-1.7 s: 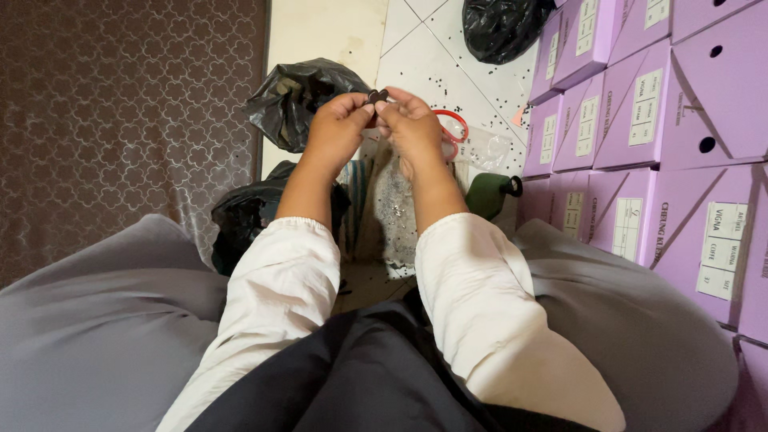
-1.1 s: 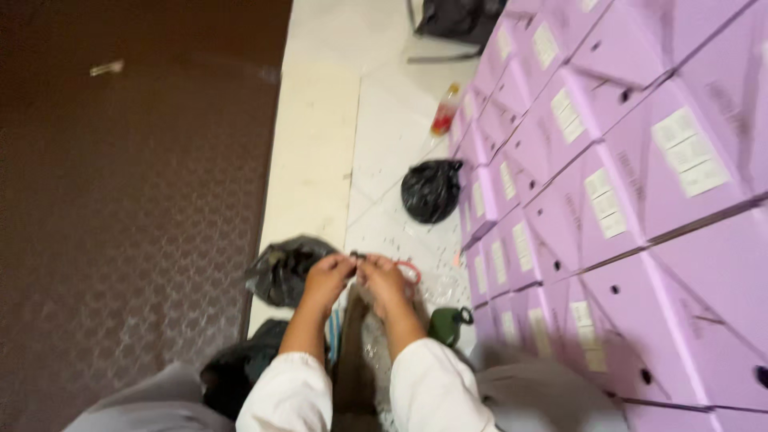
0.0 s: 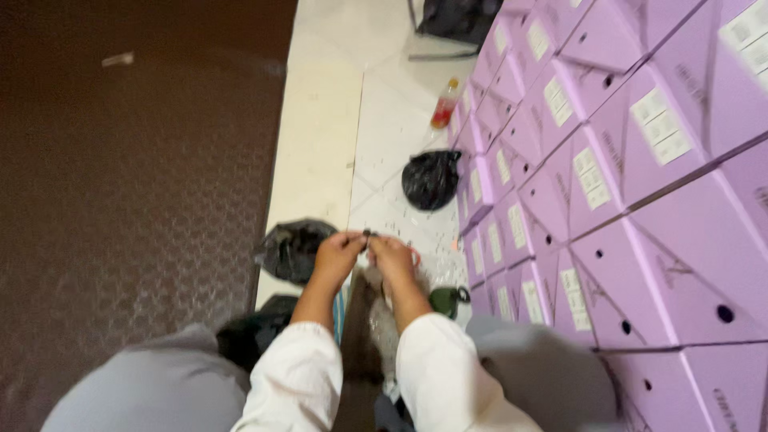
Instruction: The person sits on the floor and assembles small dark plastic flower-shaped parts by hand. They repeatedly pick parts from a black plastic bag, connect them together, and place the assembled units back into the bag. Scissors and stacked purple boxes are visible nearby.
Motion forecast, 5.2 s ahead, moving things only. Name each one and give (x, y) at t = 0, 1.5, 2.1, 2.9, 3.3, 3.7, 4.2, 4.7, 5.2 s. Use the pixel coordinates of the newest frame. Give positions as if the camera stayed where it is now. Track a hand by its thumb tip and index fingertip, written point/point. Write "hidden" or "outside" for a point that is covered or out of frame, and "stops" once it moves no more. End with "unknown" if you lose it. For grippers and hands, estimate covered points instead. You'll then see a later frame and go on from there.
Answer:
small dark flower-shaped part: (367, 234) (356, 240) (337, 262) hidden hidden hidden hidden hidden hidden
left hand: (365, 236)/(366, 232) (356, 243)/(353, 241) (343, 254)/(338, 251) (309, 260)/(304, 248) (273, 267)/(274, 271) (275, 312)/(276, 319) (291, 336)/(279, 325) (287, 331)/(282, 322) (278, 329)/(268, 331)
right hand: (371, 237)/(369, 241) (362, 249)/(362, 242) (366, 282)/(364, 279) (369, 293)/(368, 290) (404, 302)/(404, 309) (364, 342)/(370, 332) (372, 332)/(374, 329) (374, 333)/(377, 332) (367, 336)/(375, 329)

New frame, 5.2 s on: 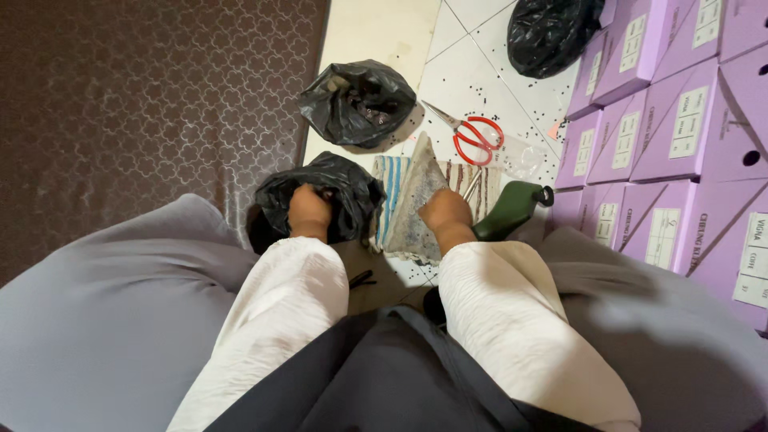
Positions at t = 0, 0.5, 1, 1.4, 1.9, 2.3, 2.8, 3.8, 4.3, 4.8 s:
small dark flower-shaped part: hidden hidden hidden hidden hidden hidden (404, 82) (421, 90) stops
left hand: (328, 184)/(317, 184) (317, 186)/(315, 179) (327, 193)/(322, 191) (323, 212)/(321, 194) (319, 210)/(316, 194) (321, 165)/(316, 150) (398, 95)/(403, 85) (416, 95)/(417, 92) stops
right hand: (422, 209)/(432, 203) (418, 197)/(425, 196) (414, 195)/(420, 194) (415, 194)/(418, 192) (414, 188)/(416, 188) (400, 159)/(402, 160) (418, 89)/(415, 82) (425, 101)/(425, 100) stops

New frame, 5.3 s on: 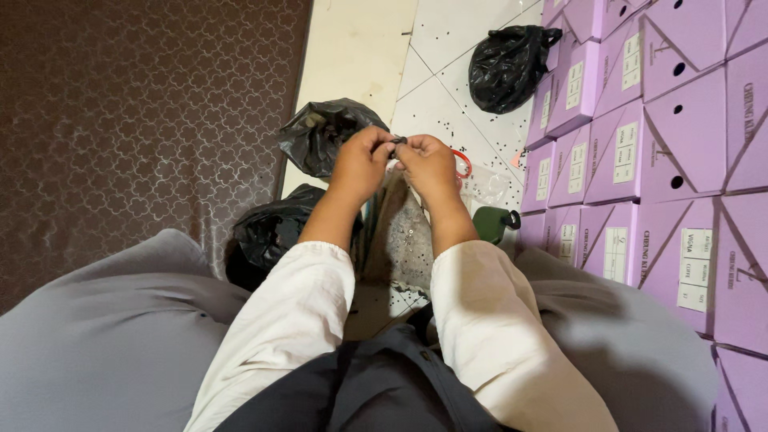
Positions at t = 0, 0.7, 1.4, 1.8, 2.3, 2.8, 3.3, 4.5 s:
small dark flower-shaped part: (398, 142) (352, 164) hidden hidden hidden hidden hidden hidden
left hand: (390, 145)/(389, 141) (364, 163)/(361, 161) (351, 145)/(352, 139) (318, 103)/(301, 91) (204, 3)/outside (220, 23)/outside (271, 96)/(266, 76) (290, 219)/(291, 215)
right hand: (397, 146)/(398, 145) (388, 178)/(384, 175) (382, 205)/(381, 200) (386, 208)/(386, 204) (386, 217)/(388, 214) (410, 238)/(416, 227) (409, 232)/(409, 229) (406, 240)/(413, 235)

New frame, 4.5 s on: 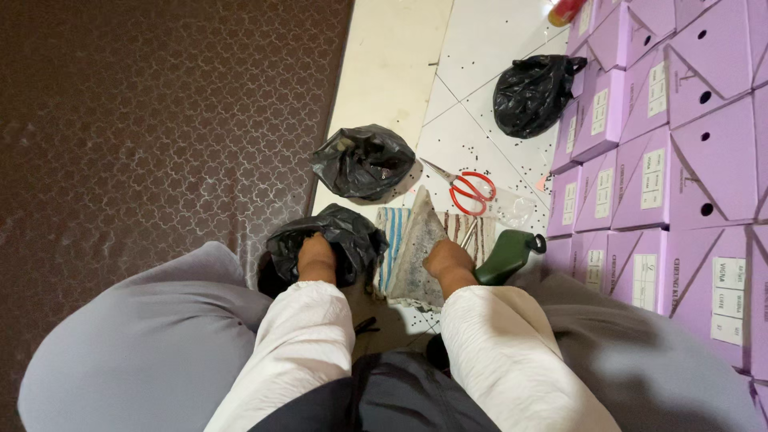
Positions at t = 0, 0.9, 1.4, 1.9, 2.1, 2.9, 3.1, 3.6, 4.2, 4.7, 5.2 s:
small dark flower-shaped part: hidden hidden hidden hidden hidden (319, 214) (330, 200) (377, 158) (398, 156) stops
left hand: (320, 238)/(320, 233) (316, 243)/(315, 242) (319, 237)/(318, 238) (317, 236)/(316, 236) (313, 233)/(313, 231) (325, 216)/(324, 217) (334, 205)/(338, 195) (379, 167)/(381, 163) (392, 154)/(400, 159) (393, 157)/(400, 159) (389, 158)/(393, 157)
right hand: (430, 261)/(438, 256) (423, 244)/(428, 243) (421, 244)/(425, 245) (412, 246)/(419, 244) (413, 242)/(419, 243) (399, 222)/(400, 222) (383, 201)/(385, 197) (386, 165)/(384, 159) (401, 158)/(404, 152) (403, 158)/(401, 155) (398, 161)/(397, 160)

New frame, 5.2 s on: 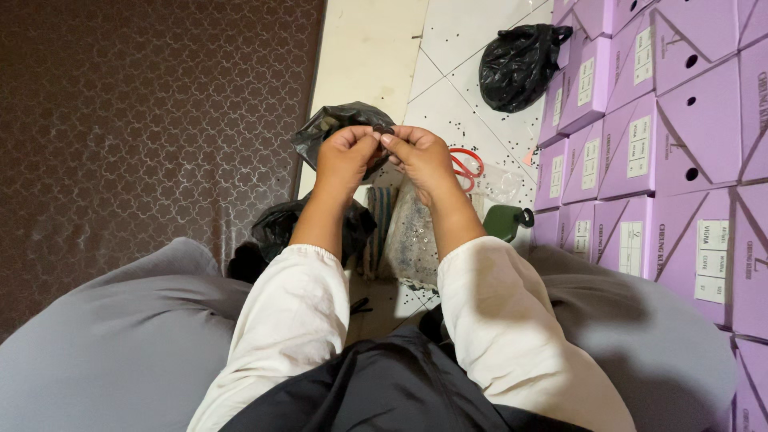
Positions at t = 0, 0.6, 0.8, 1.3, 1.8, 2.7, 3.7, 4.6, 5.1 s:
small dark flower-shaped part: (383, 131) (391, 131) (385, 133) (363, 141) hidden hidden hidden hidden hidden
left hand: (376, 134)/(379, 134) (383, 141)/(386, 135) (378, 139)/(381, 133) (360, 145)/(359, 139) (359, 142)/(361, 136) (350, 155)/(349, 155) (311, 237)/(299, 227) (334, 225)/(331, 222) (375, 175)/(376, 172)
right hand: (385, 137)/(384, 136) (391, 136)/(391, 135) (392, 136)/(389, 136) (388, 150)/(384, 144) (421, 201)/(417, 196) (416, 230)/(424, 228) (414, 249)/(428, 244) (410, 230)/(416, 226) (408, 166)/(406, 162)

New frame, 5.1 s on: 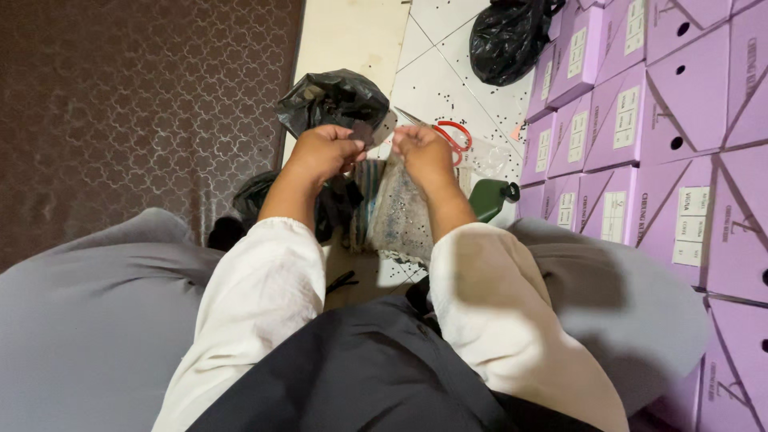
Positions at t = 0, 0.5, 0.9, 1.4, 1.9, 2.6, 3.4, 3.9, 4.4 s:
small dark flower-shaped part: (361, 132) (383, 117) (385, 115) (395, 116) (387, 118) (335, 110) hidden hidden hidden
left hand: (361, 145)/(362, 142) (380, 126)/(385, 122) (381, 124)/(386, 119) (387, 127)/(391, 122) (380, 126)/(383, 125) (331, 110)/(334, 104) (331, 132)/(327, 122) (282, 185)/(290, 195) (307, 216)/(292, 203)
right hand: (395, 137)/(393, 133) (391, 126)/(390, 121) (392, 121)/(394, 116) (395, 120)/(393, 118) (390, 124)/(386, 125) (403, 163)/(401, 159) (437, 189)/(438, 184) (417, 235)/(424, 229) (413, 222)/(419, 220)

